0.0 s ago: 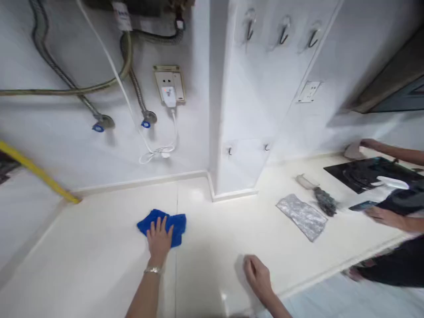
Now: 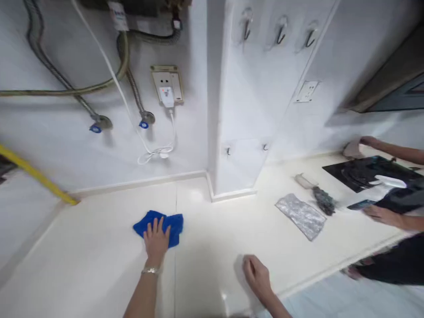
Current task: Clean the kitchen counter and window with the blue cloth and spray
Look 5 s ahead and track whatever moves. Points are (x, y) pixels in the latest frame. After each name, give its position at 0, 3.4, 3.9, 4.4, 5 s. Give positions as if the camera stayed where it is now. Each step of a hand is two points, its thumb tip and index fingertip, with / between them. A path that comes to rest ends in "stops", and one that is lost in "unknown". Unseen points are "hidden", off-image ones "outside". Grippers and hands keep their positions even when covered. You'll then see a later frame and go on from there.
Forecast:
blue cloth: (158, 228) outside (170, 280) (192, 275) (198, 227)
left hand: (168, 227)/(161, 218) outside/(27, 316) (173, 285)/(164, 265) (194, 280)/(195, 259) (207, 233)/(199, 221)

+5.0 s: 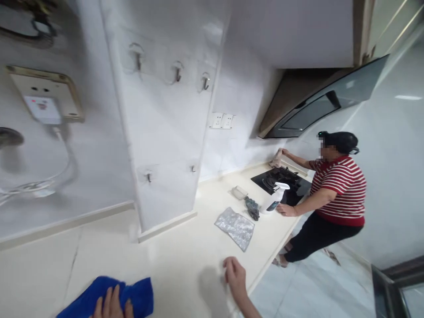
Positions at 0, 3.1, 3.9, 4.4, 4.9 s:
blue cloth: (109, 299) (111, 309) (113, 315) (109, 307) (110, 310)
white spray bottle: (274, 199) (204, 236) (202, 234) (203, 228) (202, 213)
right hand: (228, 259)/(225, 268) (201, 246)/(198, 231) (215, 244)/(197, 226) (198, 224)/(194, 226) (198, 199)/(197, 201)

